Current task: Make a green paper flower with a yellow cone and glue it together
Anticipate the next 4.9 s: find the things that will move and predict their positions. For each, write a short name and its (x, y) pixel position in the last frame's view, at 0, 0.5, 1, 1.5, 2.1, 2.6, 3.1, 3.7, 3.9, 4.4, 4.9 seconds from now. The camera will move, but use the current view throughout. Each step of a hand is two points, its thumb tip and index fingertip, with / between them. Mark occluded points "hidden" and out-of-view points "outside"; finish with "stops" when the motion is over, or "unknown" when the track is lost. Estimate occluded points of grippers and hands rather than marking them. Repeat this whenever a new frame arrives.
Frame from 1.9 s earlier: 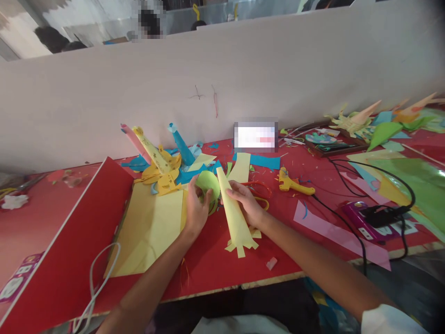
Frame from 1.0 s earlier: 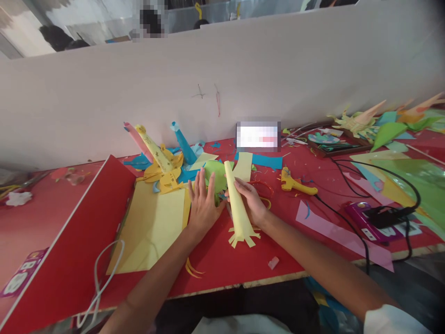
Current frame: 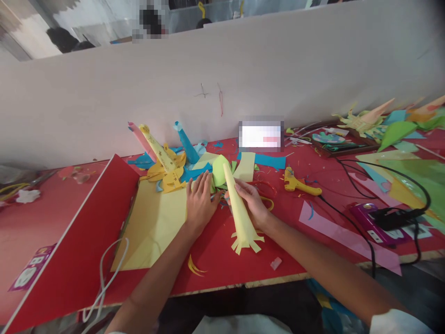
green paper flower: (219, 172) (219, 172) (215, 178) (220, 180) (227, 183) (253, 182) (229, 182) (224, 184) (223, 184) (221, 187) (225, 201)
fringed pale yellow paper cone: (240, 212) (241, 208) (242, 220) (246, 227) (243, 217) (233, 193) (220, 162) (210, 161) (208, 161) (210, 164) (221, 173)
left hand: (217, 189)/(213, 174) (207, 186)/(208, 192) (203, 185)/(198, 196) unknown
right hand: (234, 184)/(227, 180) (236, 182)/(230, 178) (224, 196)/(224, 193) (225, 204)/(220, 200) (230, 187)/(231, 186) unknown

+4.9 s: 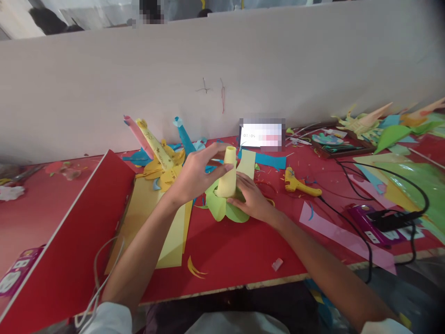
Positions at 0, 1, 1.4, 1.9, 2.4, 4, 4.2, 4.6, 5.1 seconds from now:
green paper flower: (227, 201) (233, 170) (223, 182) (223, 187) (224, 183) (192, 170) (193, 171) (188, 170) (204, 183)
fringed pale yellow paper cone: (228, 173) (211, 146) (208, 155) (208, 156) (165, 137) (149, 194) stops
yellow-handled scissors: (249, 198) (249, 198) (249, 198) (249, 198) (249, 198) (258, 170) (256, 174) (259, 175) (259, 175)
thin pale stick: (235, 211) (235, 211) (235, 211) (235, 211) (235, 211) (235, 211) (235, 211) (233, 202) (244, 168)
left hand: (234, 165)/(236, 152) (205, 135)/(198, 121) (206, 140)/(199, 130) (202, 137)/(195, 131) (176, 140)/(168, 130) (186, 168)/(182, 169) (187, 168)/(183, 169) (183, 168)/(180, 168) (199, 175)/(194, 175)
right hand: (225, 198)/(223, 176) (248, 172)/(252, 159) (239, 181)/(241, 167) (241, 188)/(233, 175) (245, 187)/(233, 173) (265, 176)/(259, 164) (267, 174)/(259, 168) (230, 206)/(224, 193) (251, 182)/(243, 172)

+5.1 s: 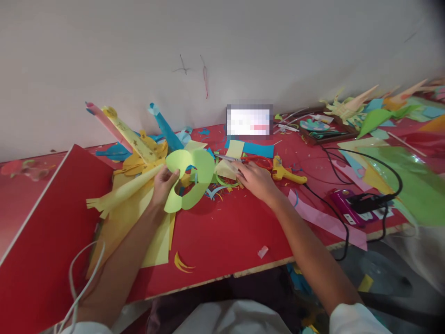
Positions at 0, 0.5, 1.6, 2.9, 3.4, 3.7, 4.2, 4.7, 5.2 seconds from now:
green paper flower: (188, 178) (216, 191) (230, 210) (234, 210) (235, 210) (238, 220) (233, 219) stops
yellow hot glue gun: (285, 173) (285, 173) (284, 173) hidden (270, 181) (276, 179) (269, 182) (264, 184) (242, 192)
thin pale stick: (229, 161) (240, 174) (240, 174) (240, 174) hidden hidden hidden hidden hidden
left hand: (181, 170)/(177, 170) (201, 181)/(197, 169) (225, 225)/(237, 205) (230, 217)/(234, 195) (218, 200)/(214, 182) (220, 199)/(219, 200) (218, 193)/(217, 197) (216, 196)/(218, 189) (221, 212)/(225, 195)
right hand: (238, 174)/(230, 163) (232, 178)/(229, 161) (288, 178)/(286, 160) unknown

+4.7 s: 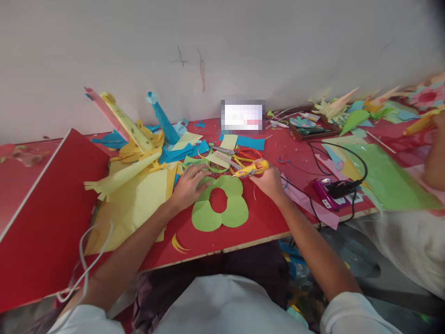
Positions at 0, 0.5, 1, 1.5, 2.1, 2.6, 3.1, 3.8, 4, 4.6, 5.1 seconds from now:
yellow hot glue gun: (252, 169) (233, 175) (231, 174) (233, 174) (234, 173) (234, 169) (225, 170) (228, 170) (229, 169) (235, 169) (229, 170)
left hand: (208, 183)/(211, 177) (213, 198)/(217, 182) (212, 200)/(216, 182) (212, 200)/(217, 182) (209, 189)/(208, 171) (204, 182)/(207, 171) (204, 184)/(210, 179) (207, 188)/(211, 179) stops
right hand: (250, 174)/(252, 167) (238, 178)/(235, 170) (237, 177)/(232, 170) (242, 175)/(234, 170) (238, 176)/(234, 169) (237, 173)/(234, 166) (232, 171)/(228, 166) (237, 170)/(229, 166) (237, 170)/(230, 166) (238, 171)/(236, 164) (238, 172)/(231, 165)

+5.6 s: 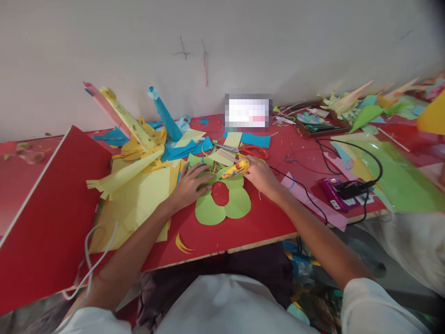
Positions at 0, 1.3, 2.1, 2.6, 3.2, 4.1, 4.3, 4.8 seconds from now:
yellow hot glue gun: (236, 168) (241, 170) (243, 172) (245, 173) (244, 167) (250, 167) (248, 167) (245, 170)
right hand: (245, 170)/(237, 163) (244, 172)/(243, 168) (247, 173)/(244, 168) (252, 174)/(247, 171) (247, 177)/(244, 171) (248, 176)/(251, 173) (245, 176)/(253, 173) (252, 175)/(249, 168)

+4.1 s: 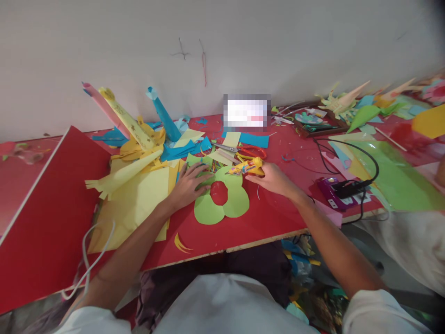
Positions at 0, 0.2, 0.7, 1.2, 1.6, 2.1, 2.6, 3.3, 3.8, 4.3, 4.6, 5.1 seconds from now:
yellow hot glue gun: (248, 167) (247, 167) (244, 169) (245, 172) (246, 173) (257, 173) (280, 168) (274, 168) stops
translucent glue stick: hidden hidden hidden hidden hidden hidden hidden hidden hidden (288, 117) (291, 116) (304, 120)
left hand: (209, 186)/(213, 177) (210, 186)/(213, 177) (211, 188)/(214, 178) (211, 188)/(214, 178) (211, 188)/(214, 178) (212, 188)/(212, 171) (210, 188)/(209, 174) (205, 179)/(205, 172) (204, 177)/(206, 172) (203, 175)/(205, 171) (202, 174)/(206, 170) (199, 171)/(203, 169)
right hand: (246, 176)/(249, 173) (244, 176)/(252, 172) (250, 175)/(247, 168) (254, 177)/(249, 170) (256, 178)/(249, 171) (254, 179)/(256, 176) (288, 178)/(281, 163) (280, 176)/(278, 165) (281, 160)/(277, 154) unknown

